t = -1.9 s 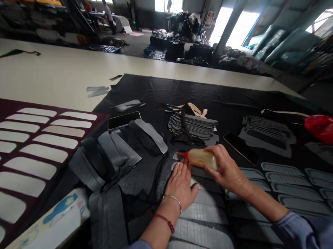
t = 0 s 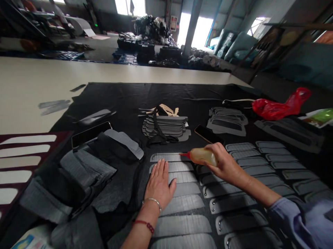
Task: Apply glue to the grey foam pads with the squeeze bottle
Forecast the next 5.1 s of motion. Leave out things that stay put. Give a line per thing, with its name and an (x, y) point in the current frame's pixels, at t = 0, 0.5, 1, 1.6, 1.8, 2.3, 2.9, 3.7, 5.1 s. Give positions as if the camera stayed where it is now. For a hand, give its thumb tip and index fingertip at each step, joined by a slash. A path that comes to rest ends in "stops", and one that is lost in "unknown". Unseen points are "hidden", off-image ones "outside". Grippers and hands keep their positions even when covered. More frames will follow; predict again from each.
glue squeeze bottle with red nozzle: (202, 156) (212, 160) (214, 162) (220, 161) (206, 165) (182, 168) (172, 167) (182, 166) (217, 171)
left hand: (173, 179)/(168, 163) (173, 179)/(168, 163) (173, 179)/(168, 163) (172, 178)/(170, 164) (176, 186)/(173, 171) (180, 187)/(173, 171) (180, 187)/(173, 172) (179, 187)/(173, 172) (175, 186)/(173, 172)
right hand: (204, 160)/(204, 150) (216, 163)/(215, 153) (217, 166)/(217, 155) (222, 161)/(226, 155) (206, 165)/(211, 157) (183, 169)/(187, 159) (174, 168)/(176, 158) (184, 168)/(185, 158) (219, 173)/(221, 164)

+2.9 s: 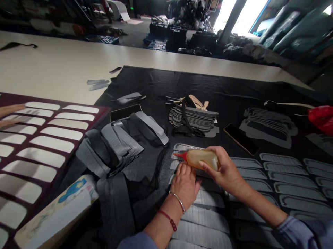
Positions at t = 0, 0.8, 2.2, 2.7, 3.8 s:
glue squeeze bottle with red nozzle: (201, 160) (212, 161) (253, 178) (248, 173) (263, 181)
left hand: (201, 181)/(195, 165) (200, 181)/(195, 165) (196, 179)/(196, 165) (196, 179)/(195, 165) (198, 165)/(197, 155)
right hand: (202, 161)/(206, 152) (213, 164)/(216, 155) (256, 181)/(260, 172) (249, 176)/(253, 167) (271, 180)/(270, 175)

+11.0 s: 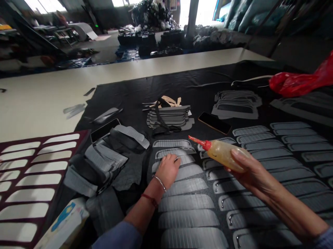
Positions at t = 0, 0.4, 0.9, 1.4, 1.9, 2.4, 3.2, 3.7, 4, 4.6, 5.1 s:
glue squeeze bottle with red nozzle: (226, 155) (221, 156) (188, 162) (177, 164) (170, 166) (169, 166) (177, 163) (183, 163) (194, 164) (211, 162) (223, 169)
left hand: (177, 166)/(180, 162) (183, 176)/(180, 164) (187, 183)/(179, 167) (187, 185)/(180, 169) (188, 185)/(180, 169) (188, 185)/(180, 169) (188, 186)/(179, 168) (188, 186)/(179, 168) (186, 185)/(179, 169) stops
right hand: (230, 150)/(229, 150) (225, 153)/(225, 152) (187, 162)/(192, 154) (178, 166)/(180, 155) (173, 168)/(171, 157) (171, 169)/(169, 159) (181, 167)/(178, 158) (188, 166)/(183, 157) (198, 166)/(195, 157) (216, 166)/(213, 155) (230, 174)/(226, 162)

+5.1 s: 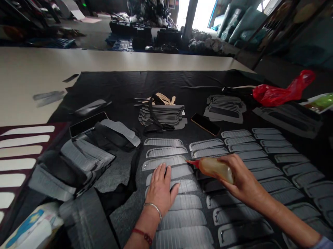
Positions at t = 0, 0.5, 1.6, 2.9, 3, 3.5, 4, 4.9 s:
glue squeeze bottle with red nozzle: (214, 169) (219, 163) (169, 179) (206, 176) (210, 176) (222, 181) (214, 175) (168, 195)
left hand: (175, 183)/(170, 168) (169, 180)/(170, 167) (178, 196)/(174, 182) (178, 197)/(172, 180) (178, 196)/(172, 181) (178, 196)/(172, 181) (177, 197)/(173, 181) (179, 211)/(175, 196)
right hand: (220, 173)/(218, 162) (220, 163)/(226, 157) (172, 184)/(171, 171) (211, 181)/(209, 170) (215, 181)/(212, 170) (228, 187)/(225, 174) (215, 177)/(220, 166) (172, 199)/(171, 186)

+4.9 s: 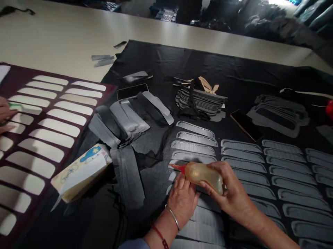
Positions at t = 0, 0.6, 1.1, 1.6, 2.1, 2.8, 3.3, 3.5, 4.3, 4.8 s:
glue squeeze bottle with red nozzle: (202, 176) (210, 177) (232, 186) (254, 197) (268, 212) (246, 203) (205, 196) (205, 193) (232, 205) (254, 216)
left hand: (198, 193)/(196, 180) (198, 193)/(196, 177) (195, 191)/(197, 177) (195, 190)/(197, 177) (196, 190)/(197, 178) (199, 203)/(200, 187) (195, 208)/(195, 194) (195, 208)/(195, 193) (195, 206)/(198, 192) (197, 206)/(198, 191)
right hand: (205, 180)/(207, 169) (214, 182)/(215, 169) (238, 192)/(239, 180) (260, 204)/(263, 192) (273, 221)/(275, 206) (249, 206)/(256, 194) (208, 202)/(210, 189) (210, 200)/(210, 187) (240, 214)/(239, 199) (262, 229)/(262, 209)

